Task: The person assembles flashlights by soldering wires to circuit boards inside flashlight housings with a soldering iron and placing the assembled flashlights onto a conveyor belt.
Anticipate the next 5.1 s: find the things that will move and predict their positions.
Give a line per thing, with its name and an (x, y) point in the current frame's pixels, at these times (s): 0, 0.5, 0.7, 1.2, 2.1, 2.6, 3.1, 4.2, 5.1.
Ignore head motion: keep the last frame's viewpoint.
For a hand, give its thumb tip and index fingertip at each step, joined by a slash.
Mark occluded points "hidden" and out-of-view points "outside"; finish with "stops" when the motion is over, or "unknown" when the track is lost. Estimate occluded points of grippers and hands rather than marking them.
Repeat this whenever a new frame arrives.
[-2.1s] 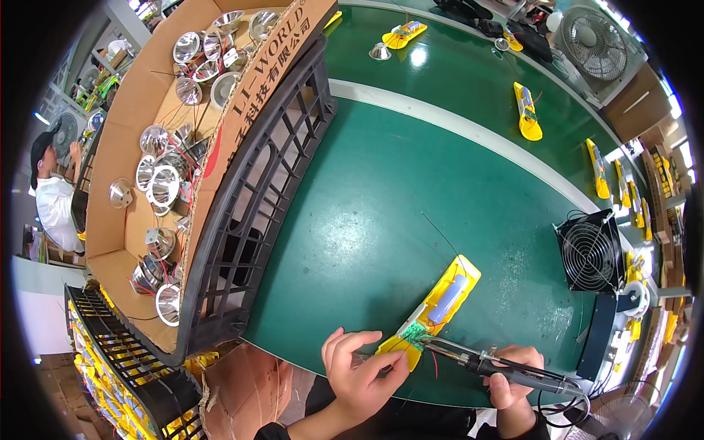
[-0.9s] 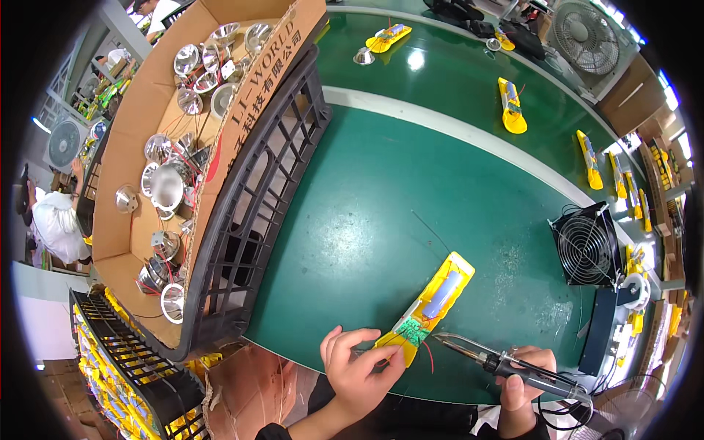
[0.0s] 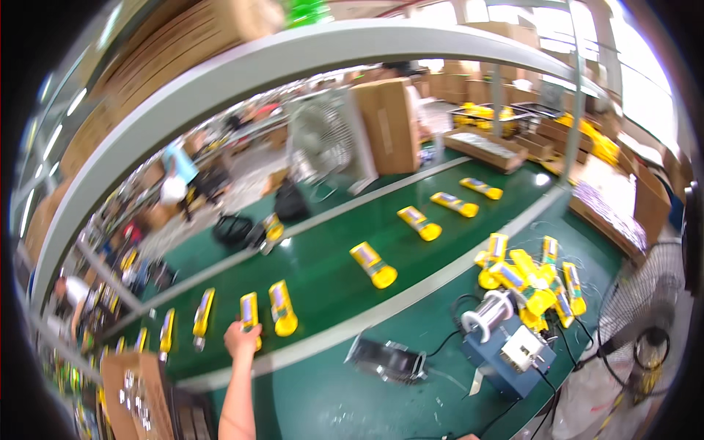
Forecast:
soldering iron: hidden hidden hidden hidden (398, 424) (390, 417) (418, 402) (411, 405) (410, 404)
yellow flashlight housing: (251, 316) (257, 279) (227, 302) stops
yellow flashlight housing: (283, 308) (283, 308) (283, 308) (283, 312) (320, 432) (320, 432) (320, 425) outside outside
left hand: (258, 327)/(247, 327) (258, 291)/(239, 281) (264, 288)/(249, 286) (278, 301)/(261, 298) outside outside outside (145, 386)/(134, 383) outside/(216, 430)
right hand: outside outside outside outside/(455, 439) (386, 433)/(389, 421) (381, 421)/(387, 412) (407, 404)/(412, 396) (402, 408)/(405, 401) (402, 404)/(401, 401)

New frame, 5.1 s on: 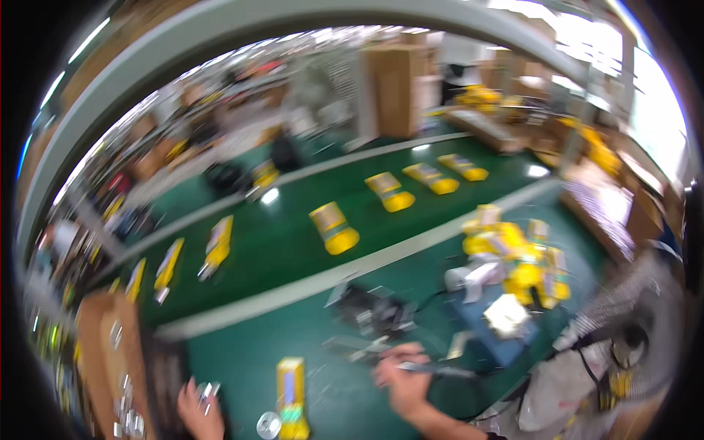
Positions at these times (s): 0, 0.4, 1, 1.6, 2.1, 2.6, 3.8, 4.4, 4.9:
soldering iron: (398, 361) (411, 358) (409, 360) (410, 357) (403, 365) (377, 418) stops
small silver reflector with wires: hidden hidden (220, 410) outside outside outside hidden hidden hidden
left hand: (213, 396)/(195, 378) (196, 409)/(195, 403) (218, 412)/(213, 406) (239, 439)/(227, 434) (244, 427)/(243, 428) (306, 433)/(300, 433) (313, 429)/(306, 426) stops
right hand: (390, 359)/(390, 356) (416, 351)/(413, 344) (413, 356)/(409, 347) (417, 352)/(411, 344) (412, 361)/(407, 352) (373, 428)/(385, 411) (365, 432)/(377, 411) (362, 434)/(376, 412) (362, 437)/(380, 415)

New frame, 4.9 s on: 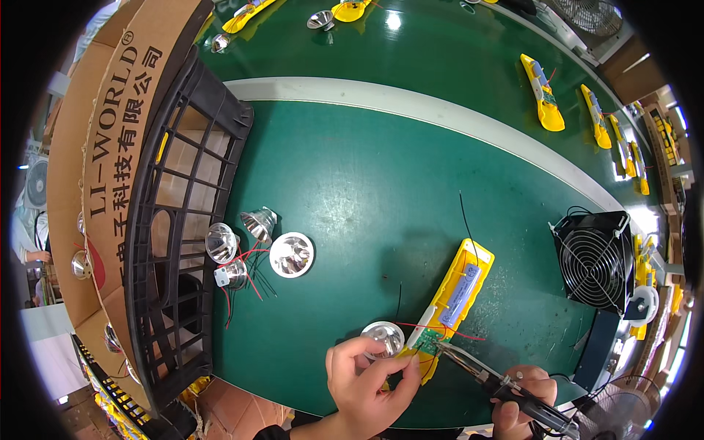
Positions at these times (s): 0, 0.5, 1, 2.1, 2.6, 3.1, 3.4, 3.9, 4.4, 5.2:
soldering iron: (512, 392) (517, 395) (532, 412) (517, 393) (510, 383) (509, 384) (513, 386) (513, 388) (505, 394) hidden
left hand: (409, 360)/(410, 362) (396, 370)/(393, 367) (379, 320)/(373, 283) (405, 368)/(404, 370) (415, 372)/(412, 372) unknown
right hand: (492, 414)/(516, 386) (503, 412)/(528, 387) (516, 433)/(539, 406) (504, 400)/(521, 383) (502, 394)/(516, 373) (501, 395)/(518, 375) (506, 401)/(520, 375) (507, 399)/(521, 375) (493, 390)/(507, 382) outside

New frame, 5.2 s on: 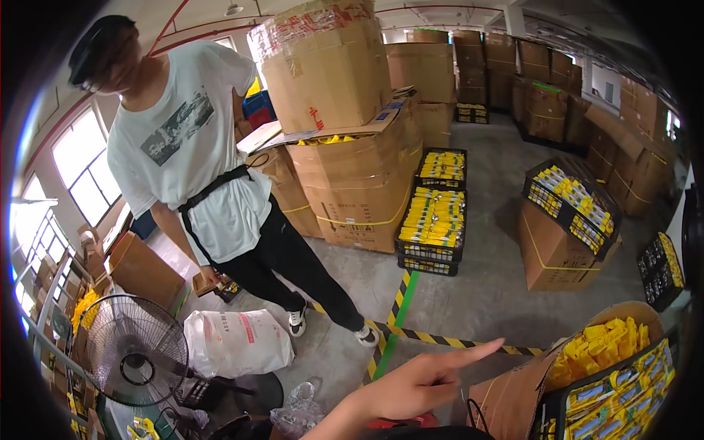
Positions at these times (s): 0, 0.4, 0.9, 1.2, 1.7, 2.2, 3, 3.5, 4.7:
left hand: (446, 393)/(490, 339) (436, 397)/(469, 352) (337, 420)/(331, 387) outside outside outside unknown
right hand: outside/(201, 439) outside outside outside outside outside outside outside outside

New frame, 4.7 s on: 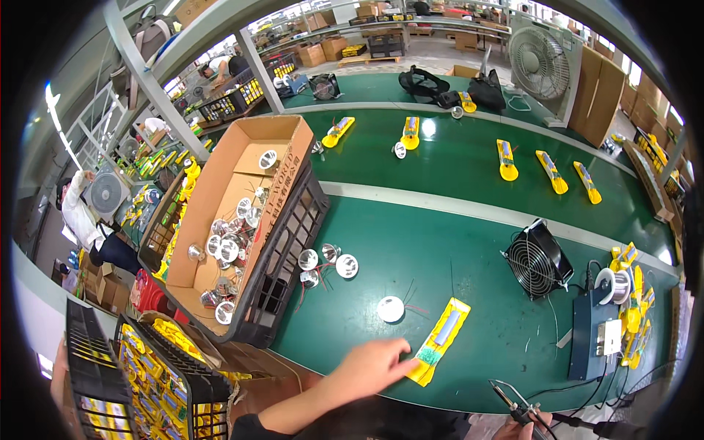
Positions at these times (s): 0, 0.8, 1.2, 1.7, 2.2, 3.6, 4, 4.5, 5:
soldering iron: (523, 412) (537, 381) (495, 405) (485, 398) (482, 397) (497, 403) (492, 397) stops
white-rimmed reflector with wires: (391, 309) (393, 361) (394, 385) (394, 385) (395, 385) hidden hidden (390, 380) (390, 379)
left hand: (411, 350)/(403, 349) (393, 345)/(394, 342) (415, 382)/(409, 379) (416, 381)/(412, 380) (416, 382)/(411, 381) (403, 391)/(404, 386) (414, 382)/(410, 379) stops
right hand: (525, 423)/(531, 416) (527, 381)/(541, 381) (495, 410)/(505, 405) (474, 405)/(491, 398) (473, 404)/(488, 397) (498, 408)/(508, 405) (488, 400)/(503, 394) (486, 397)/(500, 391) (480, 399)/(496, 392)

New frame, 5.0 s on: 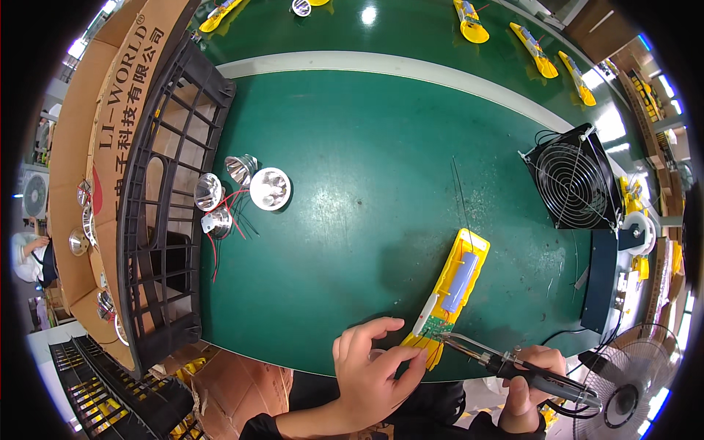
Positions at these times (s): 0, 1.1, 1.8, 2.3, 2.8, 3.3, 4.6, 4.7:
soldering iron: (517, 370) (535, 370) (536, 353) (534, 345) (531, 337) (511, 335) (508, 386) (498, 385)
yellow flashlight housing: (451, 297) (446, 301) (395, 59) outside stops
yellow flashlight housing: (470, 21) (470, 21) (470, 21) (470, 21) (483, 71) (445, 306) stops
white-rimmed reflector with wires: (380, 356) (397, 371) hidden hidden (382, 8) stops
white-rimmed reflector with wires: (269, 188) (269, 188) (269, 188) (269, 188) (269, 188) (269, 188) (375, 371) (377, 371)
left hand: (418, 354)/(414, 352) (409, 351)/(407, 353) (407, 94)/(378, 78) (428, 15)/outside (447, 91)/(437, 98) (317, 261)/(314, 253) (398, 347)/(392, 348) (401, 351)/(394, 353)
right hand: (509, 379)/(524, 362) (538, 379)/(543, 365) (533, 358)/(534, 347) (540, 342)/(539, 338) (545, 365)/(538, 358) (537, 363)/(533, 352) (510, 396)/(517, 379) (497, 395)/(509, 381)

